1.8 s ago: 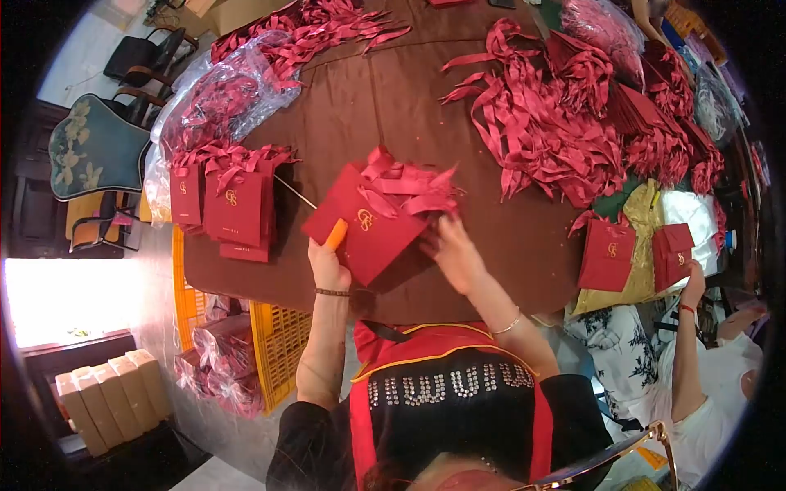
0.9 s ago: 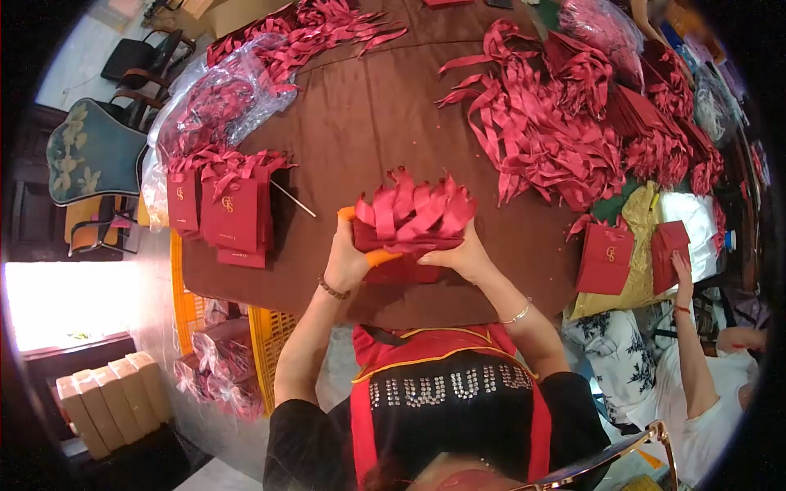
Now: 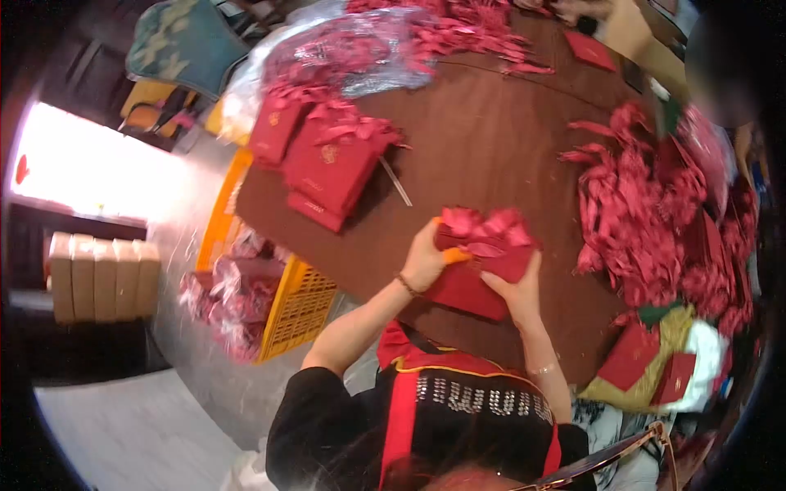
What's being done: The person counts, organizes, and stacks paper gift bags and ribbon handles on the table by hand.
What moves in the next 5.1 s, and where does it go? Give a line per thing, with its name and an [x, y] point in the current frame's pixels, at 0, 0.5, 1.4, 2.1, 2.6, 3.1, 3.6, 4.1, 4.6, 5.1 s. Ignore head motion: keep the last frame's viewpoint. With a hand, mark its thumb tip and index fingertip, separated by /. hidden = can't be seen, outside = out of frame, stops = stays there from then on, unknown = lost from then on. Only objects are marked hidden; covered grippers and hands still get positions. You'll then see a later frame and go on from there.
stack of red gift bags with ribbon handles: [479, 264] [462, 253] [508, 254] [516, 240] [561, 220] [585, 192] [625, 167] [638, 185] [561, 162] [571, 165]
stack of red gift bags with ribbon handles: [334, 166] [334, 166] [339, 163] [394, 162] [497, 201] [500, 208] [498, 205] [491, 204] [472, 191] [484, 207]
left hand: [469, 250]/[460, 223] [410, 230]/[417, 200] [326, 159]/[293, 133] [375, 157]/[350, 125] [480, 209]/[479, 161] [473, 250]/[492, 162] [459, 235]/[473, 170] [456, 243]/[440, 161] [456, 238]/[428, 169] [466, 227]/[455, 181]
right hand: [485, 277]/[520, 237] [477, 270]/[479, 249] [520, 265]/[495, 245] [532, 255]/[510, 235] [572, 243]/[555, 218] [598, 213]/[576, 185] [634, 193]/[620, 169] [643, 207]/[629, 181] [573, 184]/[556, 162] [582, 176]/[551, 149]

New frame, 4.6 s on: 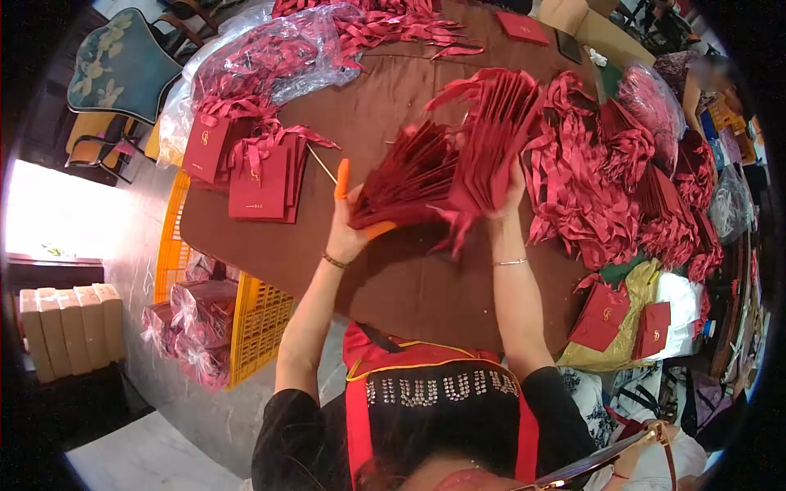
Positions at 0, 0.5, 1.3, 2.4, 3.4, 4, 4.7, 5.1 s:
stack of red gift bags with ribbon handles: [497, 137] [507, 138] [508, 222] [507, 152] [480, 260] [465, 251] [514, 268] [478, 261]
stack of red gift bags with ribbon handles: [408, 179] [423, 194] [429, 177] [435, 188] [443, 189] [430, 198] [347, 221] [346, 242]
left hand: [397, 229]/[360, 164] [406, 216]/[388, 172] [424, 220]/[365, 167] [418, 223]/[421, 193] [424, 201]/[432, 158] [402, 217]/[417, 181] [319, 217]/[301, 197] [312, 215]/[293, 202]
right hand: [513, 157]/[492, 138] [520, 148]/[485, 125] [522, 230]/[503, 204] [534, 170]/[518, 152] [499, 279]/[488, 257] [491, 267]/[482, 245] [521, 287]/[504, 263] [491, 278]/[474, 254]

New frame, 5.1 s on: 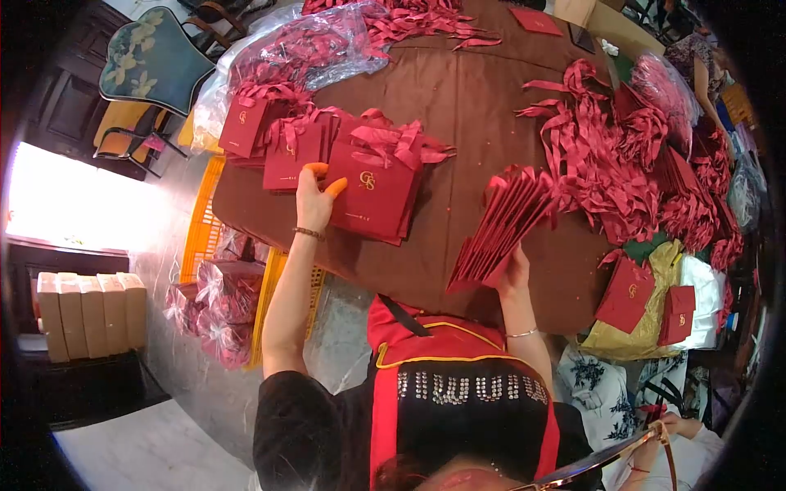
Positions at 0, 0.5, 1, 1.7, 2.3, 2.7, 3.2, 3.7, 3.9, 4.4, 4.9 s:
stack of red gift bags with ribbon handles: [504, 228] [496, 220] [497, 214] [489, 216] [495, 213] [484, 209] [444, 183] [443, 189] [452, 183] [446, 185] [441, 188]
single red gift bag with gold logo: [370, 189] [350, 168] [319, 120] [388, 133] [384, 129] [366, 159] [374, 169] [378, 165] [386, 160] [402, 151] [378, 162]
left hand: [345, 181]/[327, 170] [322, 170]/[310, 162] [301, 123]/[296, 108] [367, 138]/[333, 120] [358, 129]/[334, 109] [334, 164]/[331, 142] [349, 181]/[333, 165] [359, 173]/[334, 149] [368, 161]/[344, 140] [383, 162]/[365, 132] [362, 177]/[357, 164]
right hand: [517, 244]/[500, 222] [512, 237]/[495, 213] [514, 230]/[497, 209] [504, 229]/[487, 211] [513, 226]/[496, 205] [503, 221]/[484, 202] [464, 197]/[442, 185] [462, 200]/[437, 187] [472, 196]/[446, 182] unknown

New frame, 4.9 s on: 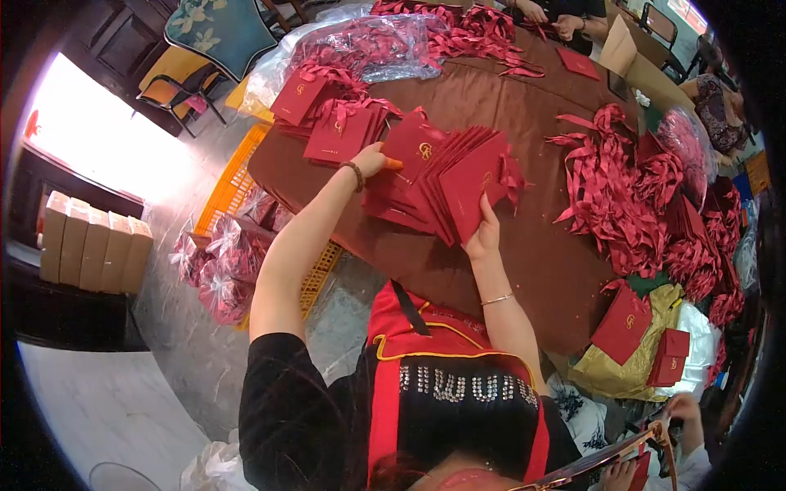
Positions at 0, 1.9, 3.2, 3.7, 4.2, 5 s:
stack of red gift bags with ribbon handles: [469, 183] [613, 191] [625, 234] [606, 275] [572, 237] [555, 273]
stack of red gift bags with ribbon handles: [400, 201] [506, 217] [506, 223] [517, 246] [496, 242] [499, 254]
single red gift bag with gold logo: [418, 152] [406, 189] stops
left hand: [401, 161]/[398, 151] [488, 227]/[463, 167] [493, 226]/[489, 191] [502, 242]/[506, 215] [503, 246]/[506, 203] [490, 262]/[493, 224]
right hand: [487, 193]/[469, 179] [605, 183]/[599, 162] [623, 237]/[617, 217] [612, 253]/[606, 227] [590, 256]/[590, 235] [581, 283]/[581, 259]

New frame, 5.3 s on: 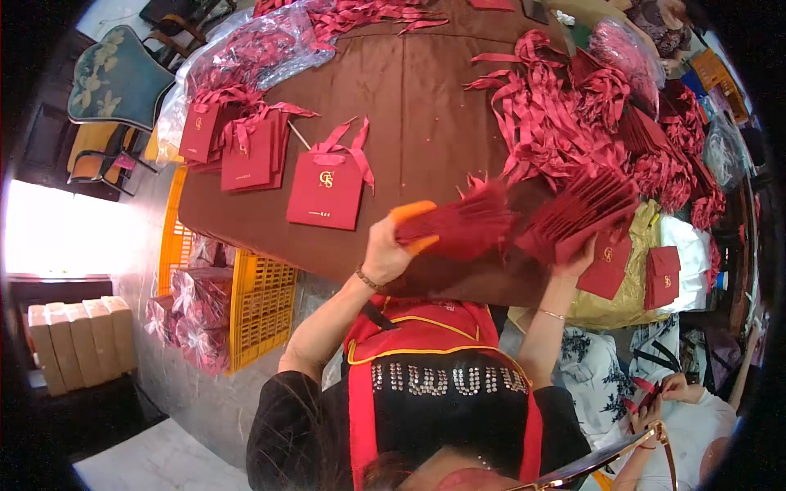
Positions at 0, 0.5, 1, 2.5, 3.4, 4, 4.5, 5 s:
stack of red gift bags with ribbon handles: [577, 215] [494, 211] [515, 206] [512, 207] [512, 208] [509, 207] [507, 207] [497, 211]
stack of red gift bags with ribbon handles: [457, 225] [467, 179] [478, 184] [473, 188] [471, 185] [466, 181] [469, 180] [458, 174]
left hand: [434, 236]/[423, 202] [456, 203]/[437, 177] [463, 227]/[450, 184] [465, 231]/[448, 189] [466, 243]/[445, 184] [470, 243]/[441, 175] [465, 232]/[446, 178] [463, 226]/[435, 172]
right hand: [590, 232]/[581, 209] [506, 227]/[487, 211] [520, 227]/[504, 205] [522, 229]/[506, 205] [524, 230]/[507, 205] [518, 230]/[501, 207] [517, 229]/[498, 206] [507, 229]/[491, 208]

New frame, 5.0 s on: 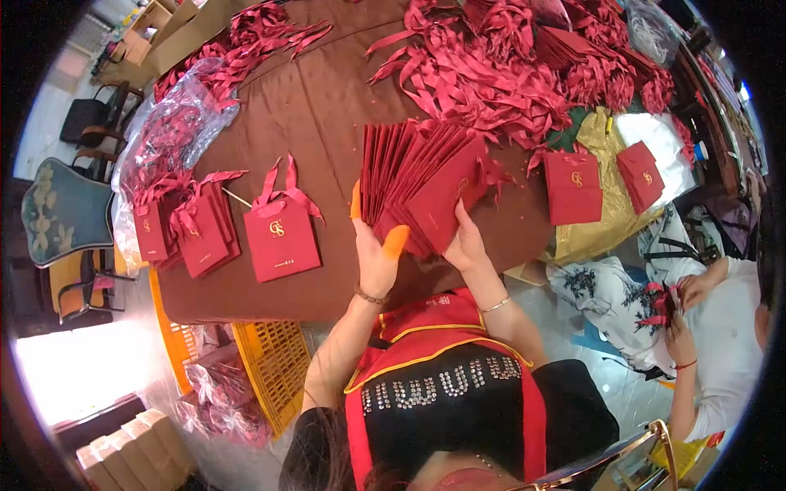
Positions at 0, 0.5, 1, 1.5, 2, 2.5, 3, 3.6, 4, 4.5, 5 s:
stack of red gift bags with ribbon handles: [442, 190] [405, 191] [413, 215] [405, 220] [406, 236] [394, 215] [410, 218] [440, 204] [443, 206] [441, 215] [442, 213]
stack of red gift bags with ribbon handles: [388, 172] [370, 176] [397, 188] [390, 194] [390, 210] [388, 193] [403, 198] [439, 184] [440, 188] [437, 199] [440, 197]
left hand: [410, 222]/[362, 182] [380, 219]/[345, 183] [381, 247]/[348, 179] [385, 254]/[355, 180] [386, 252]/[342, 192] [391, 247]/[338, 189] [407, 247]/[370, 203] [424, 247]/[418, 166] [424, 229]/[424, 185] [433, 226]/[429, 172] [426, 235]/[421, 181]
right hand: [462, 201]/[438, 188] [427, 211]/[414, 202] [483, 173]/[472, 149] [453, 139]/[428, 117] [442, 303]/[447, 181] [428, 241]/[427, 148] [435, 228]/[433, 164] [440, 223]/[432, 174] [460, 229]/[461, 154] [435, 233]/[442, 192] [445, 231]/[440, 184]

